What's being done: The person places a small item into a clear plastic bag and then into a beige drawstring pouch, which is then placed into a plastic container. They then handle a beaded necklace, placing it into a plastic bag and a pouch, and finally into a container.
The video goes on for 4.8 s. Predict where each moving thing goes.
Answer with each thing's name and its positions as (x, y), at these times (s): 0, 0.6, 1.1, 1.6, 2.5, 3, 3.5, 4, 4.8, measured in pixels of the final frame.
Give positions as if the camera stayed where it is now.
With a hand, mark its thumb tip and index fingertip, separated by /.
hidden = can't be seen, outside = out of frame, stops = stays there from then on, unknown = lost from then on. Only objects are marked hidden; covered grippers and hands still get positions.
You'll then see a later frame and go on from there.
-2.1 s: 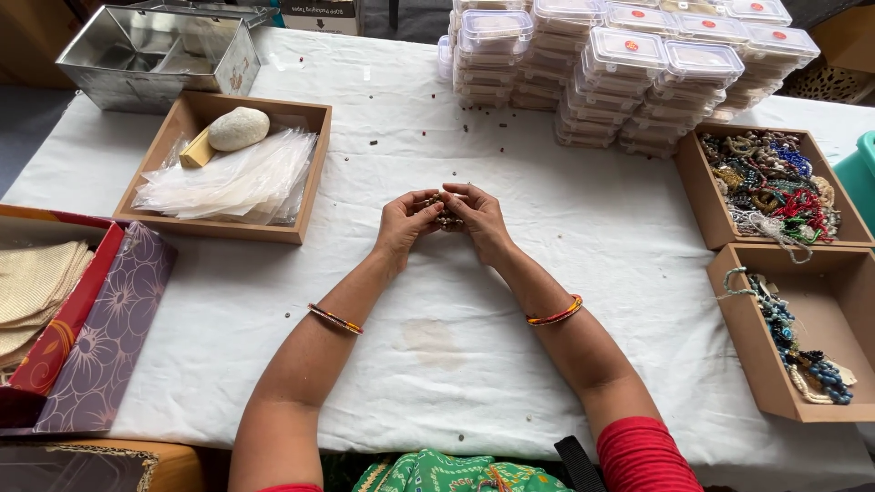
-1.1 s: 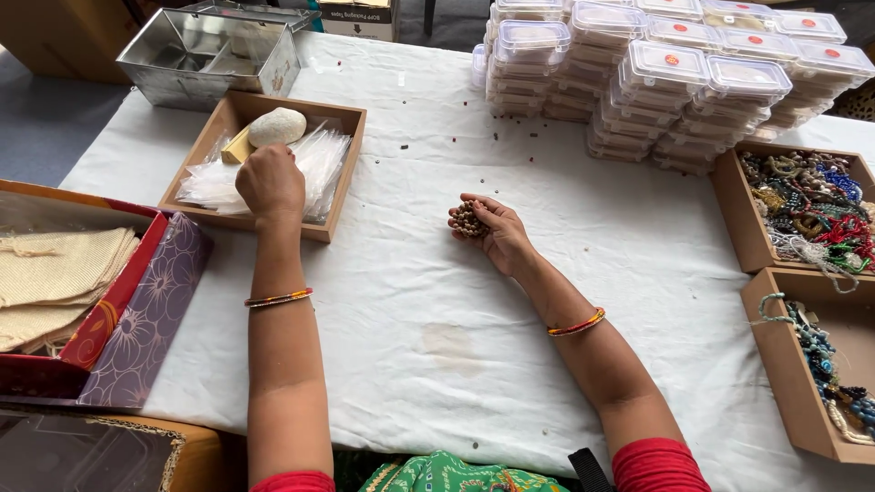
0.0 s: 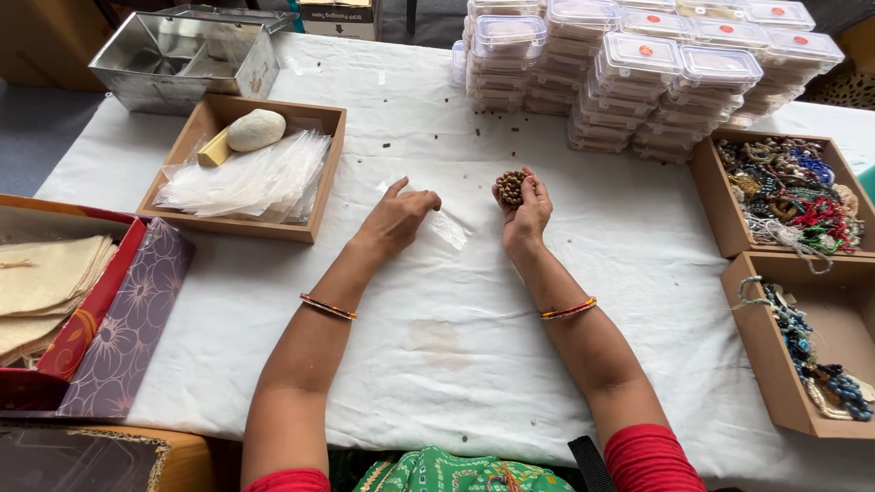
brown beaded necklace: (510, 189) (496, 190) (482, 199) (472, 200) (476, 205) (474, 209) (504, 179) (481, 180) (501, 193)
clear plastic bag: (431, 219) (419, 174) (426, 165) (418, 165) (449, 178) (447, 182) (495, 154) (465, 145) (485, 161)
left hand: (426, 200)/(433, 200) (446, 197)/(445, 200) (450, 198)/(447, 200) (443, 192)/(452, 179) (459, 206)/(473, 184) (451, 188)/(470, 180) (453, 183)/(410, 145) (453, 183)/(454, 181) (462, 193)/(470, 185)
right hand: (527, 177)/(518, 167) (517, 177)/(507, 168) (495, 181)/(485, 172) (486, 183)/(473, 175) (495, 185)/(493, 182) (459, 226)/(468, 209) (524, 153)/(530, 160) (509, 172)/(512, 163) (515, 167)/(518, 165)

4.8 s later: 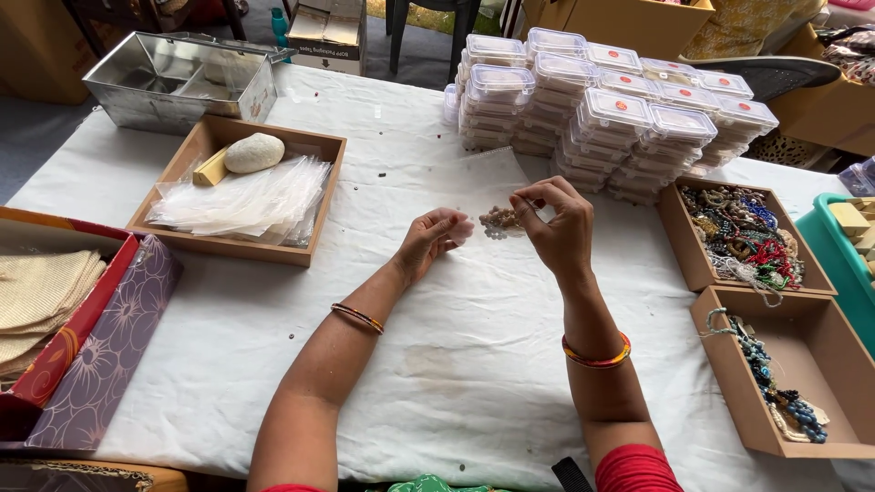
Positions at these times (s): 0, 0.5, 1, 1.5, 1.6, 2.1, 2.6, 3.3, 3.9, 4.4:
brown beaded necklace: (499, 221) (482, 208) (473, 211) (461, 214) (461, 224) (466, 228) (463, 230) (459, 236) (452, 236) (440, 221)
clear plastic bag: (485, 191) (475, 178) (476, 166) (480, 174) (480, 181) (475, 206) (469, 201) (489, 207) (493, 224) (484, 193)
left hand: (457, 220)/(463, 214) (440, 207)/(448, 193) (434, 202)/(450, 196) (439, 203)/(455, 195) (446, 208)/(456, 202) (447, 211)/(455, 196) (455, 213)/(458, 216) (454, 213)/(458, 215) (456, 220)/(461, 213) (449, 213)/(447, 200)
right hand: (513, 198)/(516, 196) (501, 177)/(506, 179) (494, 170)/(498, 172) (505, 176)/(512, 177) (506, 186)/(510, 180) (501, 189)/(502, 188) (497, 208)/(499, 194) (517, 216)/(505, 207) (489, 270)/(471, 229) (518, 191)/(534, 182)

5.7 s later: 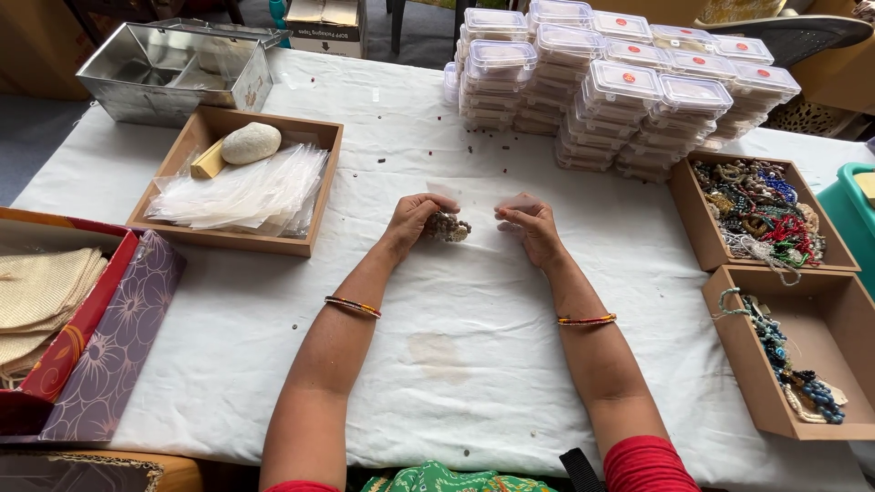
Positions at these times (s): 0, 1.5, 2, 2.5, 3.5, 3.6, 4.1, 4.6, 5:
brown beaded necklace: (447, 228) (447, 222) (469, 225) (473, 219) (472, 245) (471, 241) (472, 244) (470, 246) (469, 253)
clear plastic bag: (479, 213) (479, 217) (499, 213) (494, 188) (480, 210) (476, 207) (473, 219) (473, 221) (473, 226)
left hand: (436, 203)/(453, 205) (431, 212)/(442, 207) (458, 211)/(460, 211) (473, 236)/(464, 207) (467, 223)/(463, 221) (464, 221)/(462, 220) stops
right hand: (500, 210)/(507, 210) (515, 204)/(512, 206) (479, 235)/(474, 195) (475, 221)/(479, 207) (478, 213)/(470, 210) (479, 212)/(472, 205) (478, 219)/(472, 213) stops

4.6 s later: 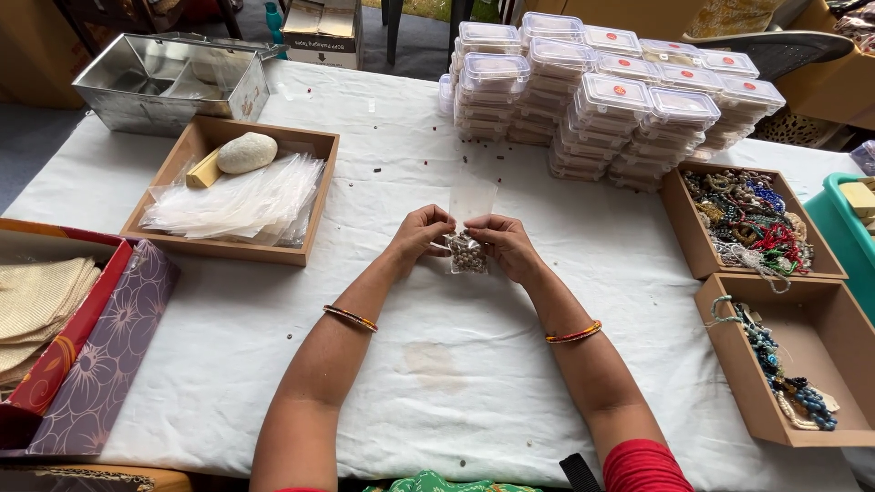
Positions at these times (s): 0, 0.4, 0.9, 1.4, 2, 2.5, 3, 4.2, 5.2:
brown beaded necklace: (468, 254) (466, 261) (460, 277) (464, 285) (461, 279) (465, 275) (464, 258) (457, 234) (456, 225)
clear plastic bag: (470, 230) (470, 235) (463, 254) (465, 262) (461, 262) (465, 256) (464, 247) (457, 222) (454, 217)
left hand: (455, 225)/(455, 226) (457, 231)/(454, 230) (464, 244)/(463, 236) (457, 224)/(461, 220) (448, 232)/(448, 227) (458, 230)/(453, 219) (461, 231)/(457, 222) (458, 233)/(456, 206) (450, 222)/(452, 202)

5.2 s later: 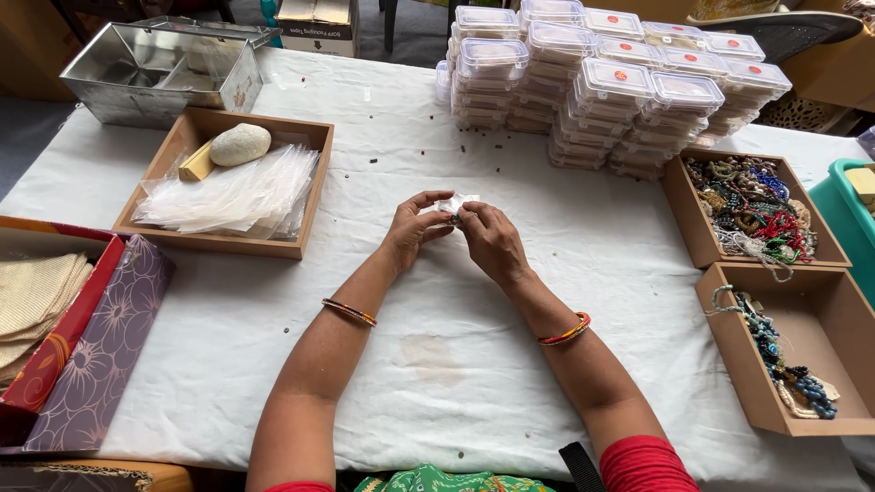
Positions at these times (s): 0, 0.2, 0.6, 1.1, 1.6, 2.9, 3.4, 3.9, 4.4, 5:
brown beaded necklace: (454, 217) (453, 217) hidden hidden hidden (463, 207) (442, 221) (451, 232) (466, 214) (473, 209)
clear plastic bag: (453, 209) (451, 214) (456, 222) (464, 218) (461, 211) (461, 204) (442, 220) (451, 229) (466, 212) (473, 207)
beige drawstring pouch: hidden hidden hidden hidden hidden (395, 190) (438, 199) (428, 202) (430, 183) (444, 181)
left hand: (448, 214)/(450, 194) (462, 227)/(452, 205) (458, 225)/(459, 213) (459, 224)/(466, 218) (338, 171)/(325, 149) (414, 204)/(416, 198) (426, 213)/(440, 198) (432, 212)/(434, 187) (434, 216)/(430, 199) (448, 214)/(441, 211)
right hand: (458, 230)/(458, 209) (463, 220)/(463, 207) (460, 223)/(467, 200) (463, 223)/(463, 201) (466, 222)/(458, 216) (474, 213)/(474, 199) (462, 218)/(454, 208) (455, 224)/(453, 226) (471, 212)/(468, 208) (480, 208)/(481, 203)

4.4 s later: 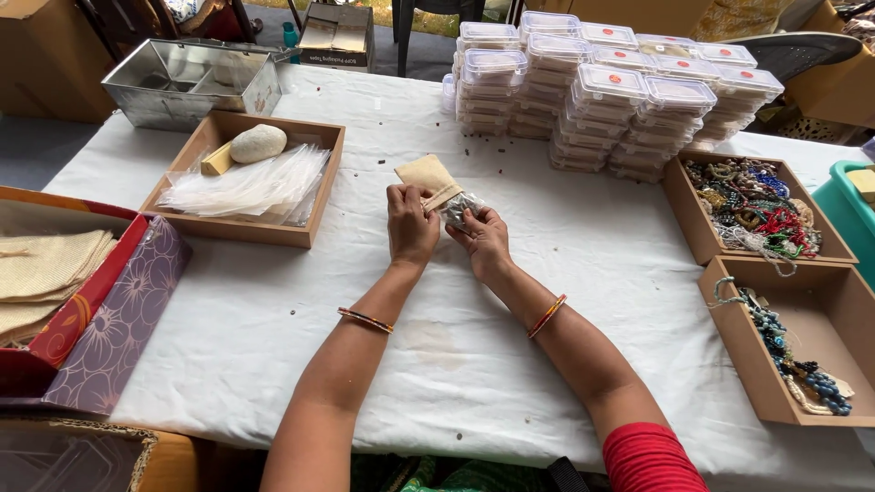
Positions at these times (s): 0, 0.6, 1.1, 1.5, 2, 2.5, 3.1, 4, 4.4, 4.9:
beige drawstring pouch: (428, 180) (442, 180) (433, 182) (434, 183) (432, 171) (445, 171) (419, 179) (422, 182) (429, 188) (442, 190)
left hand: (431, 212)/(428, 195) (445, 211)/(438, 208) (443, 214)/(435, 214) (448, 216)/(441, 218) (424, 185)/(429, 192) (441, 193)/(442, 197) (430, 186)/(442, 185) (433, 189)/(442, 193) (448, 206)/(449, 201) (460, 214)/(452, 206)
right hand: (466, 210)/(464, 207) (476, 206)/(477, 202) (469, 205)/(475, 199) (470, 206)/(487, 196) (455, 215)/(458, 197) (459, 208)/(468, 199) (446, 218)/(460, 211) (449, 210)/(452, 189) (455, 209)/(467, 204) (454, 211)/(458, 205)

